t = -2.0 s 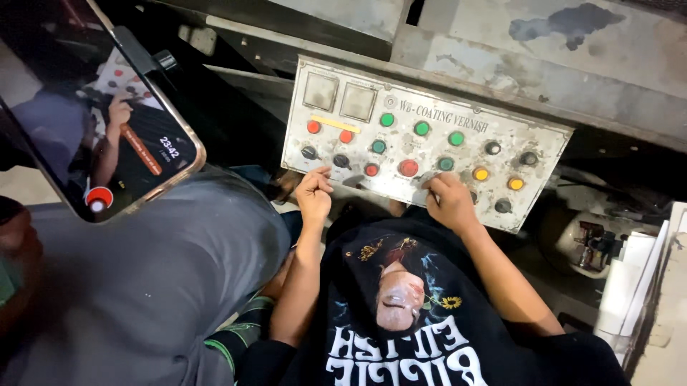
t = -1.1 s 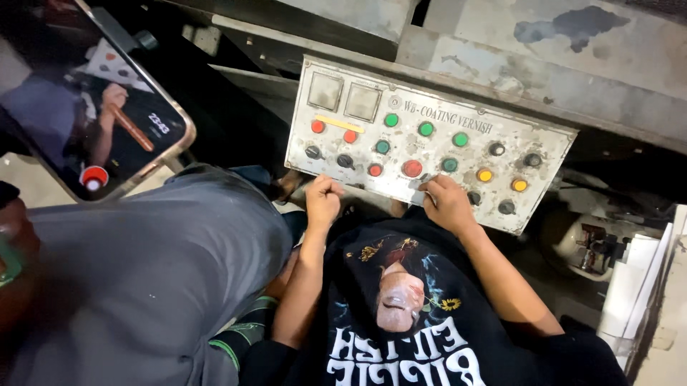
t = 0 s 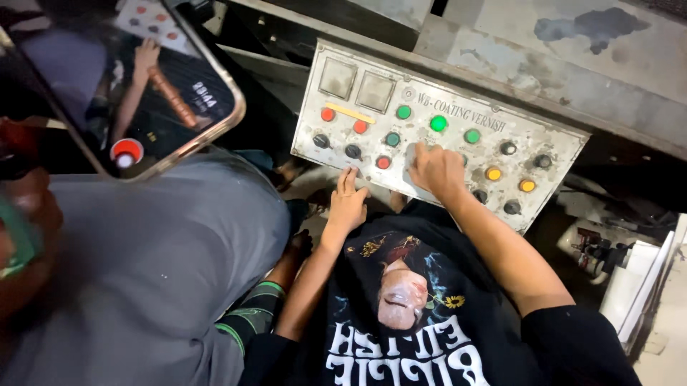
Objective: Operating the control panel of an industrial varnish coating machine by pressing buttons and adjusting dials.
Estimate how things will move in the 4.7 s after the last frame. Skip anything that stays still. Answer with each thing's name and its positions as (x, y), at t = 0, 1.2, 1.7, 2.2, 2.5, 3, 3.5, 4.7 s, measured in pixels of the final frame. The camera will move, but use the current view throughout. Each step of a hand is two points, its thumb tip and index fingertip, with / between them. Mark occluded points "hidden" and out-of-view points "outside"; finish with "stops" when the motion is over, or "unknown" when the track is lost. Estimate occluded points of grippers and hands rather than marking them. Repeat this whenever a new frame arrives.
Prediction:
black rotary selector switch: (352, 151) (344, 174) (346, 176) (350, 172) (353, 172) (353, 170) (353, 167) hidden
left hand: (364, 208)/(366, 198) (350, 177)/(345, 187) (348, 179)/(343, 180) (356, 176)/(349, 183) (357, 176)/(352, 184) (357, 174)/(346, 171) (355, 171)/(343, 164) (347, 170)/(343, 174)
right hand: (418, 164)/(426, 158) (372, 203)/(360, 162) (392, 127)/(408, 63) (434, 91)/(447, 76) (443, 76)/(449, 80) (399, 104)/(441, 73) (421, 180)/(430, 157) (438, 189)/(445, 165)

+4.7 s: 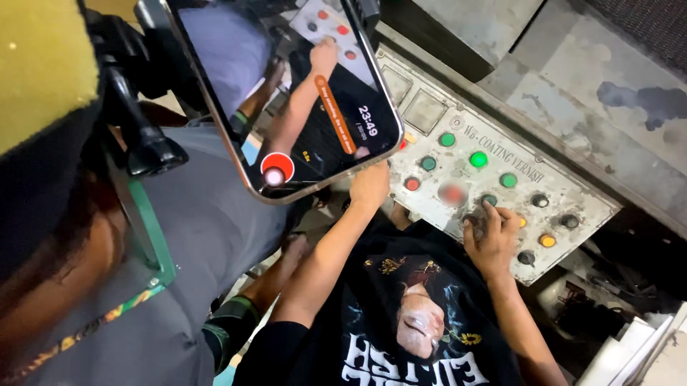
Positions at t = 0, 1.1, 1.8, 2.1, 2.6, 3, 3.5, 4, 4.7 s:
left hand: (384, 172)/(379, 174) (389, 172)/(384, 170) (388, 172)/(378, 169) (387, 170)/(379, 170) (376, 156)/(363, 159) (372, 151)/(362, 159) (363, 149)/(361, 155) (361, 152)/(359, 153) (367, 155)/(368, 155)
right hand: (467, 222)/(484, 202) (464, 220)/(481, 201) (446, 186)/(477, 159) (458, 165)/(511, 133) (465, 178)/(497, 146) (406, 210)/(401, 185) (404, 225)/(400, 203) (402, 224)/(397, 201) (392, 223)/(428, 184)

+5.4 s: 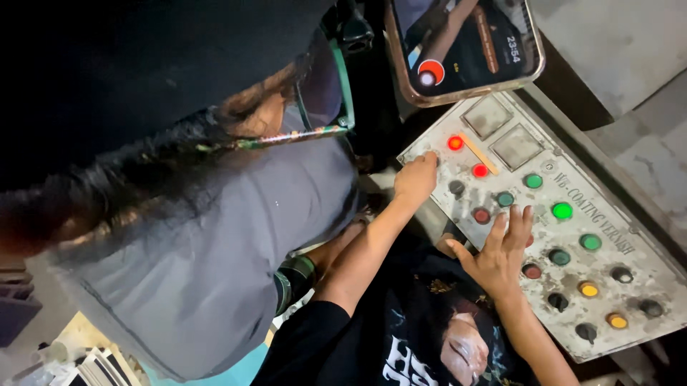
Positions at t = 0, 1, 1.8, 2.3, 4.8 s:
black rotary selector switch: (434, 160) (464, 177) hidden hidden (460, 200)
black rotary selector switch: (557, 301) (586, 334) (565, 320) (568, 318) (568, 341)
left hand: (430, 166)/(429, 166) (453, 177)/(446, 176) (443, 184)/(437, 185) (443, 182)/(438, 180) (445, 177)/(441, 188)
right hand: (446, 237)/(502, 208) (567, 326)/(579, 344) (567, 317)/(563, 330) (575, 311)/(573, 328) (552, 329)/(549, 344)

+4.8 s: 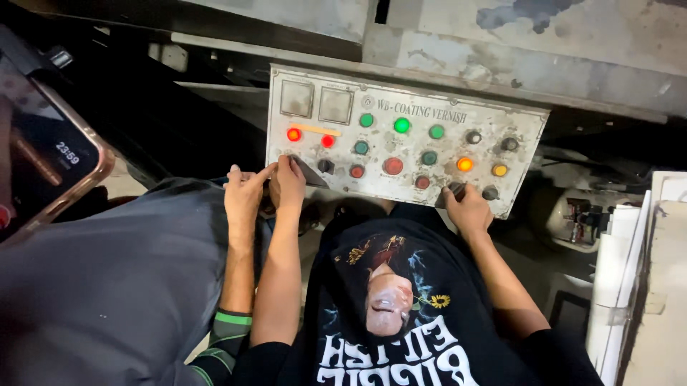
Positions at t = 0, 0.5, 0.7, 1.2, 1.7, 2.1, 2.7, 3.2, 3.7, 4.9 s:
black rotary selector switch: (290, 161) (293, 150) (299, 140) (300, 139) (300, 139) (306, 139) (301, 137) (306, 131) (305, 131) (288, 151)
black rotary selector switch: (456, 189) (458, 186) (465, 184) (461, 184) (461, 183) (465, 182) (463, 179) (468, 176) (470, 170) (443, 189)
left hand: (269, 153)/(274, 164) (257, 149)/(254, 153) (266, 148)/(267, 146) (312, 160)/(284, 140) (315, 157)/(292, 138) (308, 137)/(301, 138) (302, 135)/(298, 140) (306, 131)/(301, 132) (308, 132)/(300, 133) (268, 174)/(258, 159)
right hand: (447, 189)/(458, 200) (445, 189)/(459, 196) (451, 188)/(465, 193) (447, 190)/(462, 194) (447, 189)/(461, 193) (450, 189)/(464, 193) (451, 186)/(466, 185) (458, 181)/(473, 183) (456, 177)/(471, 182) (398, 240)/(397, 229)

